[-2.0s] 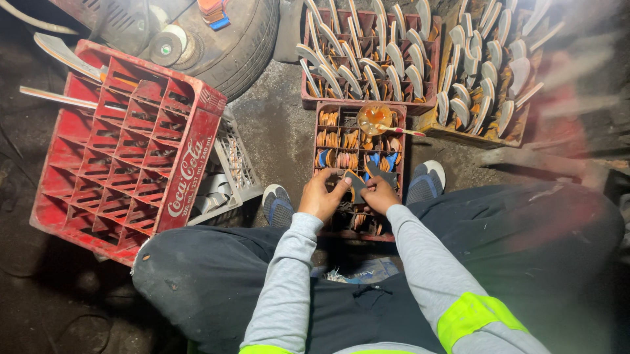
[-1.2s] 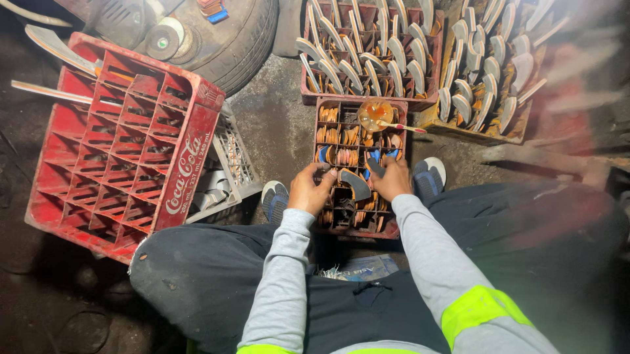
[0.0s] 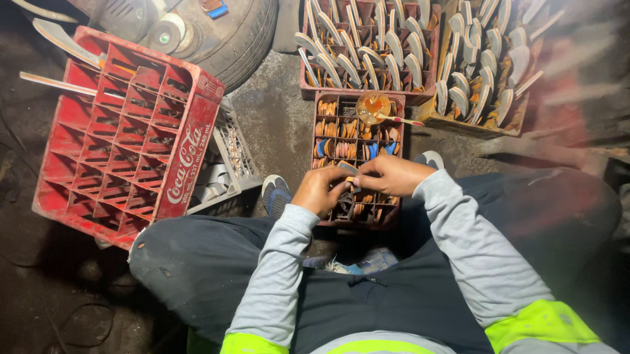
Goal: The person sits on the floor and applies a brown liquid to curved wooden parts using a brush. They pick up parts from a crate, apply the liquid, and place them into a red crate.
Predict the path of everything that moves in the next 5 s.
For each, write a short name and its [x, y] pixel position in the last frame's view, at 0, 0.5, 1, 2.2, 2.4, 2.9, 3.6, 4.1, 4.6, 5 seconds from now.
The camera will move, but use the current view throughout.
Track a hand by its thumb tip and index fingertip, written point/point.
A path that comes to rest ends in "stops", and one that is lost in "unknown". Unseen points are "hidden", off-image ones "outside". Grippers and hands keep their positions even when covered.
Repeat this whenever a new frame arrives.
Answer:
curved orange piece with dark smudges: [348, 169] [348, 169] [348, 169] [361, 162] [364, 153] [332, 136] [343, 148] [348, 153] [358, 177] [360, 177]
left hand: [349, 185]/[352, 171] [311, 194]/[304, 191] [332, 206]/[324, 192] [376, 184]/[357, 169] [365, 167]/[354, 162] [307, 150]/[323, 137] [337, 162]/[334, 133] [340, 166]/[341, 144] [350, 184]/[347, 174] [376, 147]/[361, 113]
right hand: [356, 185]/[361, 185] [388, 184]/[385, 165] [391, 184]/[392, 166] [415, 130]/[411, 116] [414, 129]/[411, 121] [415, 130]/[410, 123] [407, 136]/[412, 120] stops

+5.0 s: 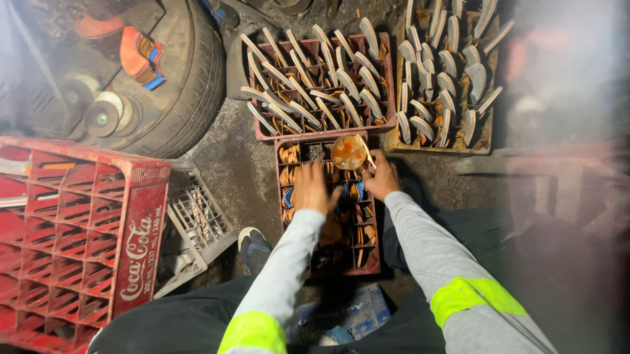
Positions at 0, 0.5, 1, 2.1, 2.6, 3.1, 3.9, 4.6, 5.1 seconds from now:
toothbrush with red grip: [367, 153] [364, 151] [418, 89] [355, 167] [331, 181] [336, 179] [337, 182] [326, 189] [301, 211]
small round cup of brown glue: [348, 152] [346, 152] [344, 171] [326, 178] stops
curved orange piece with dark smudges: [327, 225] [330, 225] [332, 224] [297, 222] [217, 251] [230, 236] [268, 214] stops
left hand: [337, 193]/[316, 161] [350, 177]/[326, 137] [339, 193]/[329, 150] [281, 231]/[284, 233] [210, 265]/[220, 244] [225, 248]/[230, 223] [252, 220]/[269, 199] [251, 226]/[272, 198] [251, 228]/[273, 197]
right hand: [365, 171]/[372, 154] [370, 164]/[375, 153] [427, 133]/[429, 110] [381, 184]/[379, 177] [354, 195]/[344, 172] [351, 188]/[352, 183] [361, 211]/[353, 200] [343, 212]/[340, 205] [337, 215]/[330, 210]

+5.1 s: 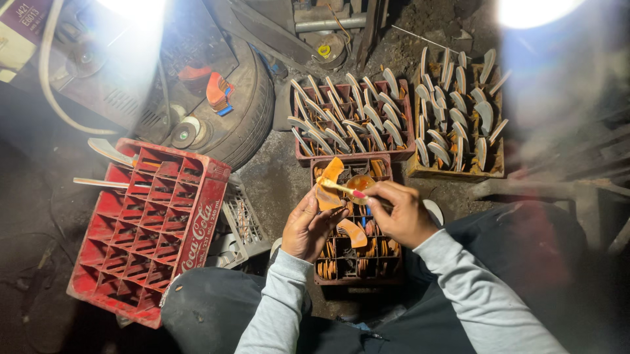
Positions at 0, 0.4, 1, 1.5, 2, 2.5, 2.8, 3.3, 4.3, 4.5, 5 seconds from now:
toothbrush with red grip: [348, 190] [359, 170] [358, 176] [346, 186] [352, 186] [349, 189] [358, 181] [348, 187] [358, 176] [371, 168] [356, 171]
curved orange piece with dark smudges: [328, 184] [329, 182] [320, 182] [329, 185] [325, 185] [322, 185] [323, 184] [329, 184] [325, 187] [341, 196] [339, 207]
left hand: [311, 198]/[326, 180] [313, 198]/[325, 180] [303, 196]/[317, 177] [310, 197]/[323, 181] [304, 193]/[319, 179] [299, 194]/[315, 180] [301, 193]/[316, 180] [307, 194]/[320, 179] [328, 207]/[319, 174] [341, 222]/[312, 173] [324, 227]/[321, 209]
right hand: [378, 191]/[372, 188] [378, 185]/[376, 183] [380, 186]/[377, 183] [369, 192]/[366, 188] [372, 195]/[366, 189] [378, 190]/[372, 186] [379, 187]/[377, 183] [370, 191]/[367, 186] [355, 197]/[358, 210] [364, 195]/[364, 204] [374, 189]/[375, 190]

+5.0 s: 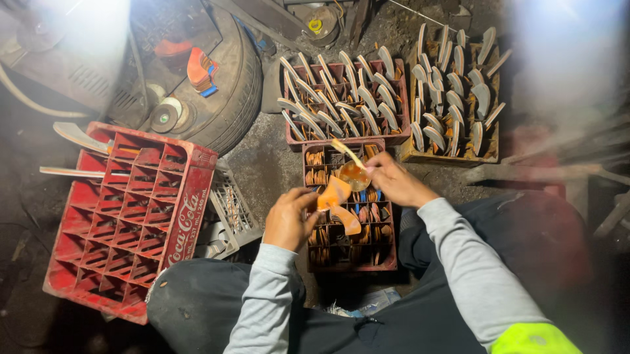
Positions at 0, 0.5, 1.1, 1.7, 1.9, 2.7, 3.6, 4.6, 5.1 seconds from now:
toothbrush with red grip: [351, 155] [363, 178] [374, 201] [353, 193] [365, 173] [358, 174] [356, 168] [367, 167] [378, 150]
curved orange piece with dark smudges: [334, 193] [314, 187] [315, 185] [322, 184] [321, 184] [327, 183] [324, 183] [323, 182] [304, 185]
left hand: [318, 213]/[316, 195] [305, 208]/[300, 192] [307, 205]/[302, 188] [314, 203]/[309, 187] [314, 203]/[309, 186] [316, 204]/[313, 187] [315, 204]/[311, 188] [317, 202]/[310, 187] [293, 205]/[288, 191]
right hand: [370, 174]/[371, 175] [382, 184]/[376, 176] [388, 199]/[387, 196] [374, 192]/[367, 181] [383, 182]/[375, 174] [377, 180]/[371, 172] [375, 181]/[366, 174] [381, 179]/[377, 172] [394, 162]/[390, 152]

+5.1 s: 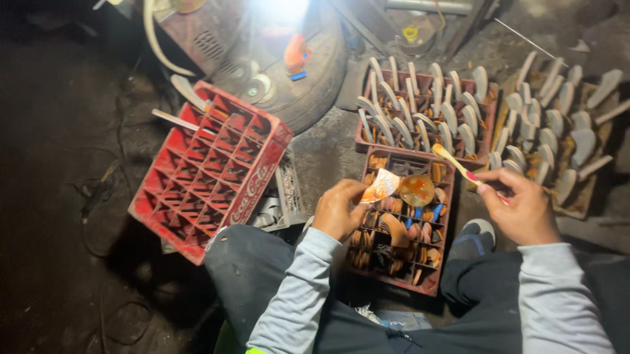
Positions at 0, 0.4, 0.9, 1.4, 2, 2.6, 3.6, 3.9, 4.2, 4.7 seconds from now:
toothbrush with red grip: [465, 172] [447, 175] [424, 179] [417, 179] [416, 183] [421, 182] [420, 179] [415, 182] [417, 183] [419, 178]
curved orange piece with dark smudges: [380, 186] [203, 159] [162, 156] [167, 150] [173, 150] [178, 139] [172, 137] hidden hidden hidden
left hand: [364, 202]/[362, 187] [205, 181]/[192, 163] [150, 165]/[149, 154] [158, 162]/[152, 152] [167, 160]/[161, 152] [175, 143]/[172, 139] [181, 139]/[162, 136] [185, 142]/[177, 144] [179, 139]/[172, 141] [270, 218]/[268, 212]
right hand: [480, 188]/[477, 177] [462, 189]/[461, 177] [439, 189]/[439, 177] [431, 188]/[431, 178] [430, 192]/[430, 182] [433, 190]/[433, 180] [435, 189]/[433, 180] [429, 191]/[427, 181] [431, 192]/[429, 182] [435, 194]/[432, 184]

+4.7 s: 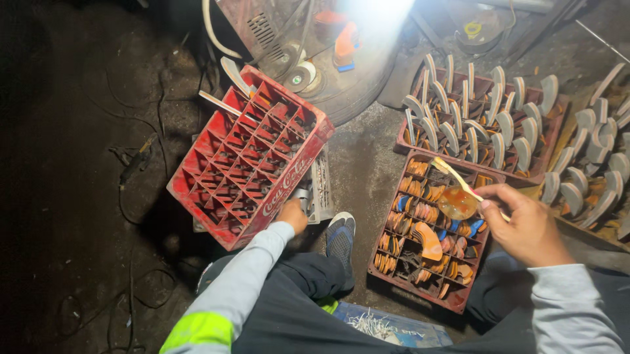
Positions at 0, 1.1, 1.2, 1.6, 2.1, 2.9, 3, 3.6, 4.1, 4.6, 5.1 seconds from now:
toothbrush with red grip: [467, 187] [465, 194] [463, 195] [448, 198] [470, 199] [457, 199] [451, 198] [476, 197] [468, 205] [464, 201] [474, 198]
large curved white-grey piece: hidden [308, 199] [306, 205] [274, 235] [284, 274] [303, 240] [308, 233] [259, 264] [185, 201] [347, 168] [367, 175]
left hand: [302, 210]/[300, 203] [310, 211]/[298, 205] [301, 220]/[289, 209] [259, 268]/[251, 232] [251, 311]/[256, 266] [283, 255]/[286, 262] [286, 250]/[288, 256] [237, 276]/[244, 276] [163, 228]/[194, 222] [337, 195]/[353, 174] [358, 199]/[371, 182]
right hand: [484, 207]/[481, 195] [478, 213]/[475, 198] [477, 214]/[474, 198] [463, 216]/[460, 201] [481, 219]/[479, 204] [469, 218]/[467, 206] [466, 219]/[465, 205] [489, 214]/[490, 205] [486, 213]/[485, 209] [485, 215]/[482, 206] [491, 206]/[490, 208]

